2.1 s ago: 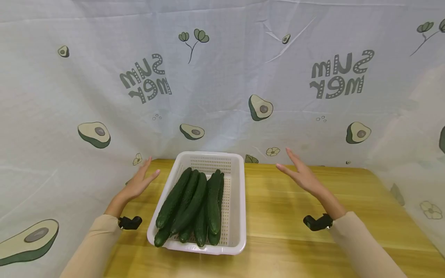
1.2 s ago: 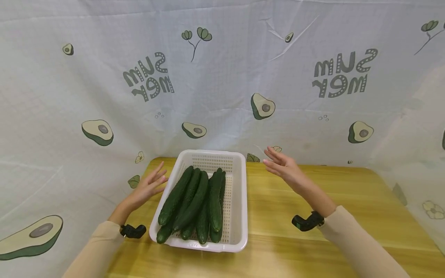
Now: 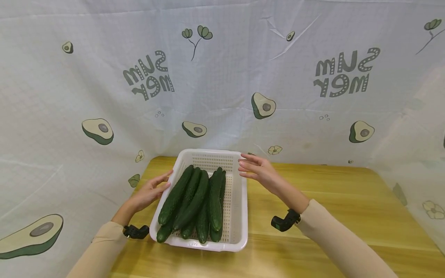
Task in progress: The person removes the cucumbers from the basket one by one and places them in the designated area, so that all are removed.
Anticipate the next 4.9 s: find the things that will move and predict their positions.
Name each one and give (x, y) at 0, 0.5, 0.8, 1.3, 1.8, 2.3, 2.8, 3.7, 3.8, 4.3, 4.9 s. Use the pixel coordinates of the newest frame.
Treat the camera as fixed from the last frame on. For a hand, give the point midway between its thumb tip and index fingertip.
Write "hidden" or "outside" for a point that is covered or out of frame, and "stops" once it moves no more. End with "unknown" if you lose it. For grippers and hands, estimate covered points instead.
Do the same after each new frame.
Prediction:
dark green cucumber: (215, 201) (215, 201) (215, 201) (215, 201) (215, 201) (215, 200) (215, 200) (214, 199) (214, 198) (216, 194) (228, 183)
right hand: (249, 160) (242, 160) (237, 161) (231, 169) (227, 176) (226, 183) (226, 185) (223, 186) (224, 185) (227, 178) (239, 168)

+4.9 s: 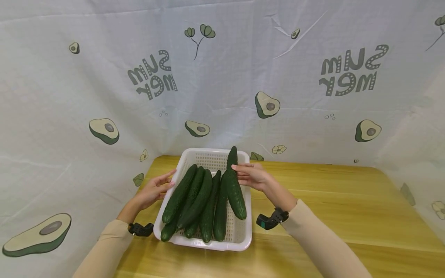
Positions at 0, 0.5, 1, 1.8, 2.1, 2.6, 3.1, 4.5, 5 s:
dark green cucumber: (232, 183) (248, 179) (256, 182) (261, 192) (261, 196) (262, 199) (262, 202) stops
right hand: (243, 167) (258, 163) (267, 165) (271, 175) (270, 179) (272, 183) (272, 186) (274, 188) (274, 189)

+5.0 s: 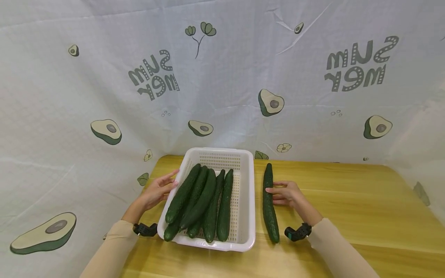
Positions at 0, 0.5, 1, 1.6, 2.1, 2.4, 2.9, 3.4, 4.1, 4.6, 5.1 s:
dark green cucumber: (268, 203) (269, 204) (270, 204) (268, 189) stops
right hand: (279, 188) (280, 188) (281, 189) (289, 173) (283, 159) (273, 153) (254, 152) (235, 160) (225, 172) (222, 177) (219, 178)

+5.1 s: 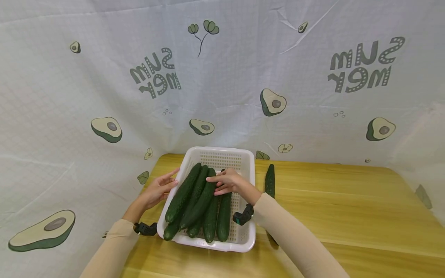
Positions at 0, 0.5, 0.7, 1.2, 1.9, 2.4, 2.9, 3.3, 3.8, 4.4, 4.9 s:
long curved dark green cucumber: (204, 199) (204, 200) (204, 200) (208, 198) (210, 196) (212, 194) (219, 188) (231, 186) (248, 185) (270, 191) (283, 196)
right hand: (219, 178) (219, 179) (219, 179) (221, 180) (226, 177) (228, 173) (236, 166) (246, 162) (261, 162) (280, 166) (293, 172)

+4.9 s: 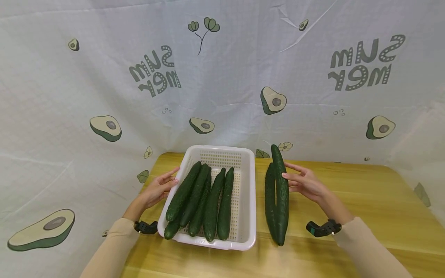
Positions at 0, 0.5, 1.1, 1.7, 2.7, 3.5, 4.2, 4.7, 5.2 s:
long curved dark green cucumber: (283, 195) (288, 200) (289, 203) (287, 203) (288, 205) stops
right hand: (293, 170) (300, 175) (300, 180) (297, 183) (297, 186) (301, 182) (285, 159) (261, 156) (243, 164)

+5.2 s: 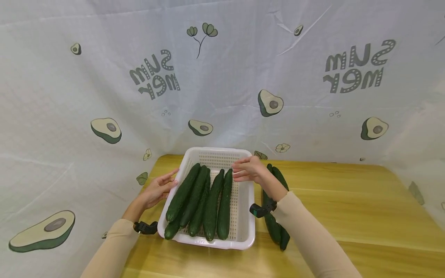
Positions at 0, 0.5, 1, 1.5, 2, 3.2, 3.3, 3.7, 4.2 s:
right hand: (242, 165) (235, 172) (234, 176) (234, 179) (234, 182) (233, 188) (233, 188) (234, 186) (233, 180)

